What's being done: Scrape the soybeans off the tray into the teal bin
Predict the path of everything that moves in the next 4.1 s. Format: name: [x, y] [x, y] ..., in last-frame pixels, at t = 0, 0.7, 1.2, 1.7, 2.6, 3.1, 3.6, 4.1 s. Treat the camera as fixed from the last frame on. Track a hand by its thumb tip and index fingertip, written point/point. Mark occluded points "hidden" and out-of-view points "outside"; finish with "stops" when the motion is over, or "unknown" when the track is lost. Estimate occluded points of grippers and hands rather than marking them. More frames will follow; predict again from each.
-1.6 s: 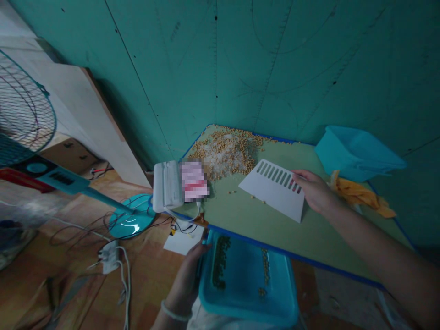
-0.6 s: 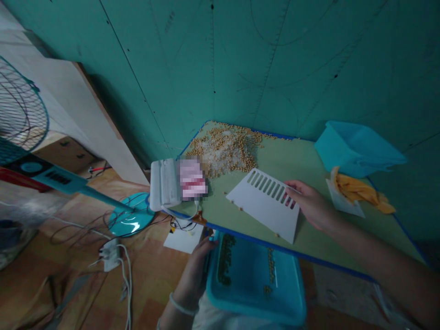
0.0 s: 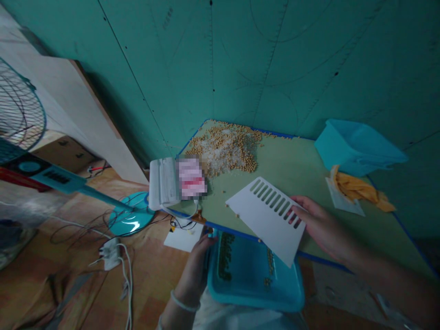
white slotted plastic scraper: [270, 219] [285, 236] [261, 186] [250, 209] [251, 220] [282, 160] [280, 164] [279, 169]
shallow teal bin with beans: [254, 268] [237, 261] [234, 260] [232, 259] [234, 259] [236, 261] [239, 264] [240, 264]
left hand: [214, 239]/[208, 231] [204, 233]/[208, 226] unknown
right hand: [291, 206]/[287, 201] [308, 218]/[301, 213] [278, 174]/[276, 170] [266, 191]/[262, 188] [276, 220]/[271, 217] [301, 165]/[300, 164] unknown

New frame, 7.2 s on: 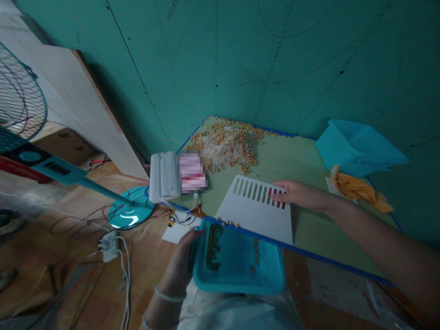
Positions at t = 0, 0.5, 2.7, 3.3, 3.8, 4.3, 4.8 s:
white slotted plastic scraper: [258, 207] [259, 208] [260, 186] [259, 207] [270, 187] [284, 166] [278, 168]
right hand: [270, 200]/[268, 198] [271, 200]/[267, 197] [272, 179]/[270, 178] [272, 198]/[268, 195] [286, 180]/[282, 177] [297, 161]/[294, 158] [289, 163]/[286, 161]

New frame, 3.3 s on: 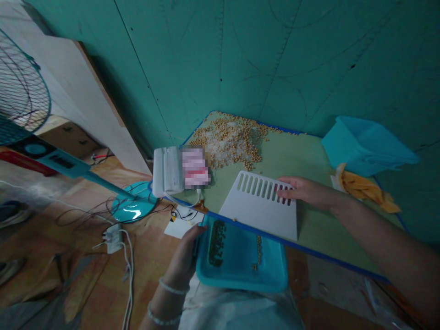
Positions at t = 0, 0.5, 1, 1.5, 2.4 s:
white slotted plastic scraper: [262, 204] [273, 184] [288, 163] [281, 165] [277, 174]
right hand: [275, 195]/[271, 191] [290, 177]/[285, 174] [301, 158]/[299, 155] [293, 160]/[290, 159] [290, 167]/[286, 166]

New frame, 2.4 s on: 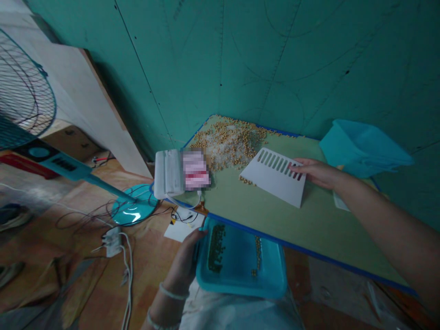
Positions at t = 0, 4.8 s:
white slotted plastic scraper: [276, 176] [264, 158]
left hand: [209, 230]/[213, 218] [214, 233]/[213, 227]
right hand: [288, 169]/[285, 168] [277, 140]/[275, 143]

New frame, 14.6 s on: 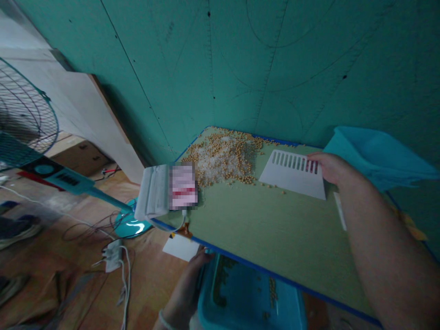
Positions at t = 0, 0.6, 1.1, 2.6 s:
white slotted plastic scraper: [294, 174] [288, 177] [284, 189] [390, 255]
shallow teal bin with beans: [251, 295] [245, 295] [246, 301] outside
left hand: [208, 254]/[208, 244] [205, 251]/[206, 235] [206, 255]/[206, 236] [256, 277]/[263, 273]
right hand: [306, 160]/[305, 158] [301, 165]/[300, 164] [297, 174]/[294, 176] outside/[438, 256]

